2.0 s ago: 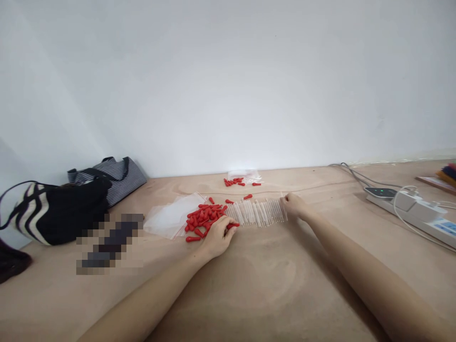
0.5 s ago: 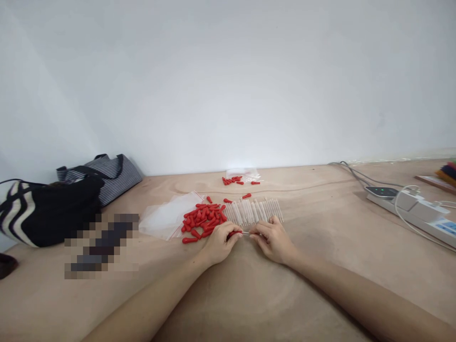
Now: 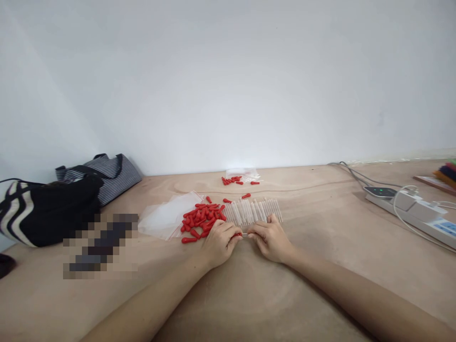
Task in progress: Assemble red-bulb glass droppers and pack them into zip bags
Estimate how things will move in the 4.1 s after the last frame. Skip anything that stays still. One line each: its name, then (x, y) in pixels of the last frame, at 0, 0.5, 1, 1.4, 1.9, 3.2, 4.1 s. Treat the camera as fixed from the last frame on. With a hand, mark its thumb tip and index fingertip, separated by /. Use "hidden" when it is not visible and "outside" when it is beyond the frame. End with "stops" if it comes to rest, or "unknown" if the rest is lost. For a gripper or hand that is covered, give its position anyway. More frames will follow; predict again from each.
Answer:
red rubber bulb: (237, 235) (238, 235) (233, 228) (236, 233) (236, 230) (278, 192) (280, 196)
glass dropper tube: (248, 235) (247, 236) (245, 229) (247, 232) (248, 230) (285, 202) (286, 206)
left hand: (241, 235)/(242, 239) (241, 235)/(241, 240) (237, 231)/(237, 229) (238, 233)/(240, 235) (239, 232)/(240, 232) (229, 226)/(232, 221) (221, 223)/(215, 218)
right hand: (252, 234)/(248, 238) (250, 235)/(247, 242) (250, 232)/(246, 232) (254, 232)/(249, 236) (252, 230)/(250, 237) (284, 202)/(281, 208) (278, 208)/(280, 214)

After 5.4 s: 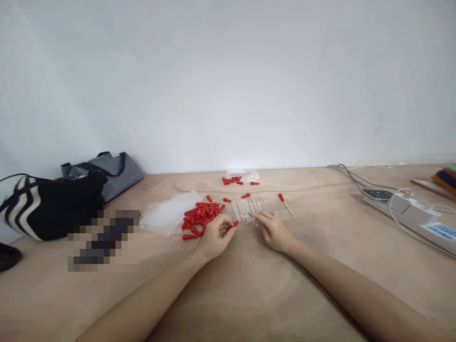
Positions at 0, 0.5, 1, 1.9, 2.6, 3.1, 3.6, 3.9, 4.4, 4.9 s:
red rubber bulb: (234, 224) (232, 224) (233, 224) (235, 231) (237, 217) (275, 196) stops
glass dropper tube: (249, 219) (246, 223) (246, 225) (248, 231) (252, 220) (280, 207) hidden hidden hidden (285, 210)
red rubber bulb: hidden hidden hidden hidden hidden hidden (213, 220) (215, 217) (227, 216) (233, 221)
glass dropper tube: hidden hidden hidden hidden hidden hidden hidden hidden (274, 208) (249, 220)
left hand: (236, 229)/(234, 226) (233, 228)/(238, 220) (236, 226)/(239, 227) (240, 233)/(241, 237) (234, 225)/(234, 216) (220, 225)/(216, 219) (216, 220)/(218, 219) (217, 216)/(219, 217) (227, 218)/(229, 215) (232, 225)/(237, 220)
right hand: (261, 223)/(249, 217) (254, 224)/(245, 224) (252, 229)/(245, 229) (250, 231)/(247, 237) (262, 219)/(258, 222) (283, 207)/(282, 212) (276, 208)/(277, 211) (276, 208)/(277, 215) (275, 203)/(275, 206) (260, 221)/(253, 221)

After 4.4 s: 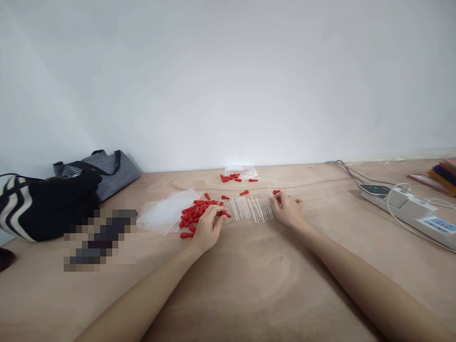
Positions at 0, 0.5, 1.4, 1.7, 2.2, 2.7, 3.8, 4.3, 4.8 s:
red rubber bulb: (224, 214) (230, 219) (233, 221) (235, 224) (236, 225) (236, 227) (234, 225) (239, 230) (239, 230)
glass dropper tube: (272, 205) (247, 217) (245, 220) (245, 224) (245, 225) (246, 227) (245, 225) (247, 230) (249, 231)
left hand: (224, 216)/(227, 213) (230, 223)/(234, 218) (236, 223)/(238, 222) (237, 224)/(238, 225) (237, 225)/(241, 225) (237, 227)/(242, 229) (241, 225)/(240, 225) (242, 230)/(242, 232) (239, 230)/(244, 227)
right hand: (273, 200)/(272, 203) (257, 218)/(251, 218) (253, 223)/(247, 223) (251, 224)/(245, 225) (254, 226)/(244, 227) (253, 228)/(245, 230) (249, 226)/(246, 230) (248, 231)/(244, 234) (250, 232)/(247, 231)

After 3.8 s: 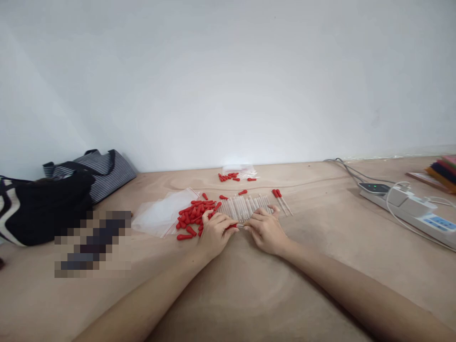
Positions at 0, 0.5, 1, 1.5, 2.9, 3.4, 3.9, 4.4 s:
red rubber bulb: (232, 226) (238, 230) (238, 231) (238, 232) (234, 229) (235, 230) (236, 232) (270, 196)
glass dropper tube: (244, 225) (246, 231) (248, 231) (247, 232) (247, 227) (247, 230) (247, 231) (276, 205)
left hand: (240, 226)/(239, 226) (241, 231)/(241, 233) (238, 231)/(243, 228) (238, 230)/(245, 230) (237, 231)/(239, 228) (237, 231)/(236, 232) (237, 232)/(237, 231) (222, 225)/(217, 209)
right hand: (248, 227)/(245, 230) (247, 231)/(242, 235) (249, 233)/(246, 231) (249, 232)/(247, 234) (247, 227)/(245, 230) (249, 229)/(247, 232) (249, 230)/(247, 234) (277, 199)/(276, 204)

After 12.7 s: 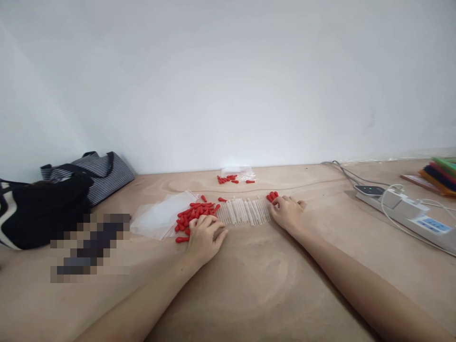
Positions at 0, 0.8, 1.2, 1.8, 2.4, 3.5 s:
red rubber bulb: hidden (215, 204) (233, 237) (227, 239) (232, 239) (231, 236)
glass dropper tube: hidden (265, 209) (249, 228) (247, 239) (244, 238) (242, 237)
left hand: (224, 230)/(224, 229) (220, 205)/(217, 208) (231, 241)/(239, 239) (225, 242)/(229, 237) (234, 238)/(236, 239) (233, 236)/(236, 237)
right hand: (273, 204)/(274, 206) (267, 204)/(270, 212) (257, 230)/(261, 232) (254, 239)/(254, 237) (250, 238)/(251, 242) (249, 237)/(249, 242)

